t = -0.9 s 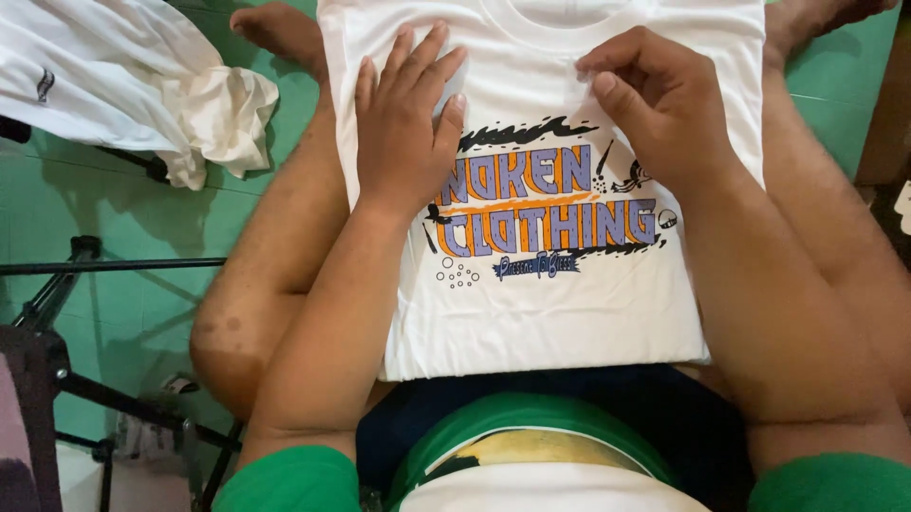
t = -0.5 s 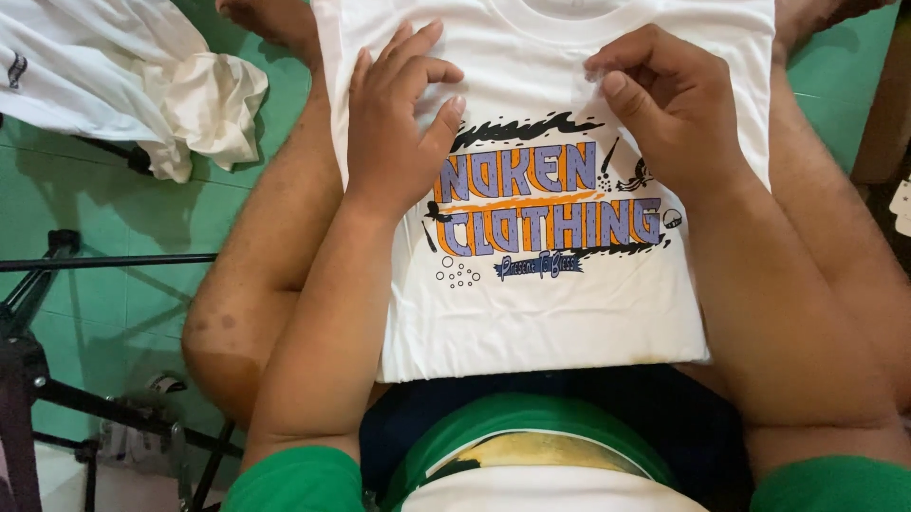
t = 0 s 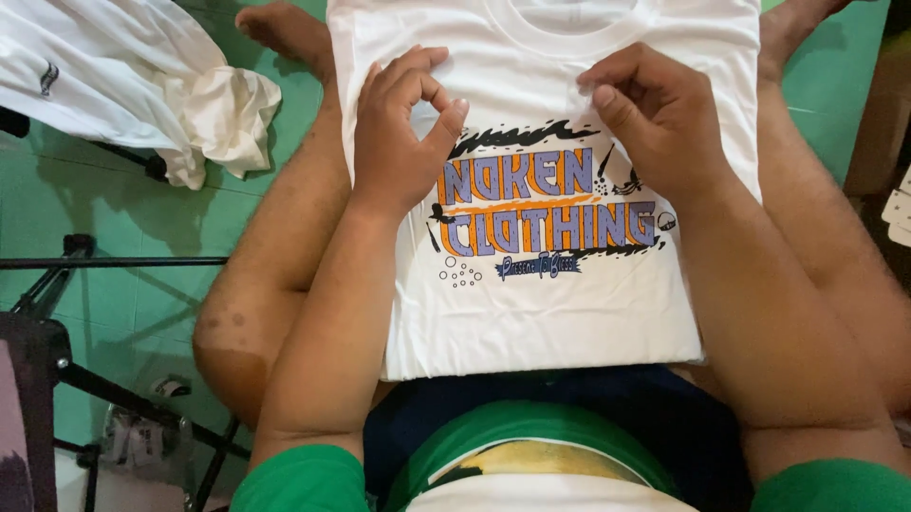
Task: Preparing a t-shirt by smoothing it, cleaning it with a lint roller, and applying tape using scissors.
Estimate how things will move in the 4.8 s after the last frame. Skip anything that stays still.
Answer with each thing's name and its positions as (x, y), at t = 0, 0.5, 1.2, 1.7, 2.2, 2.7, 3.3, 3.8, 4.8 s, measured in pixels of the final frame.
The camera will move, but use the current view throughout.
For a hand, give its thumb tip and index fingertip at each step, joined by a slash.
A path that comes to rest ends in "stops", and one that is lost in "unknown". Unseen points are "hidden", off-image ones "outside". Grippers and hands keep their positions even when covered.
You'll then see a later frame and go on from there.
left hand: (461, 103)/(445, 119) (448, 99)/(441, 94) (437, 95)/(442, 78) (447, 94)/(460, 89) (449, 93)/(462, 90) (452, 98)/(465, 91) (451, 99)/(468, 87) (451, 99)/(467, 87) (474, 125)/(471, 64)
right hand: (592, 87)/(587, 82) (589, 89)/(582, 85) (587, 91)/(581, 86) (588, 92)/(582, 87) (587, 92)/(582, 86) (585, 92)/(582, 84) (586, 94)/(582, 85) (587, 93)/(582, 85) (509, 177)/(526, 180)

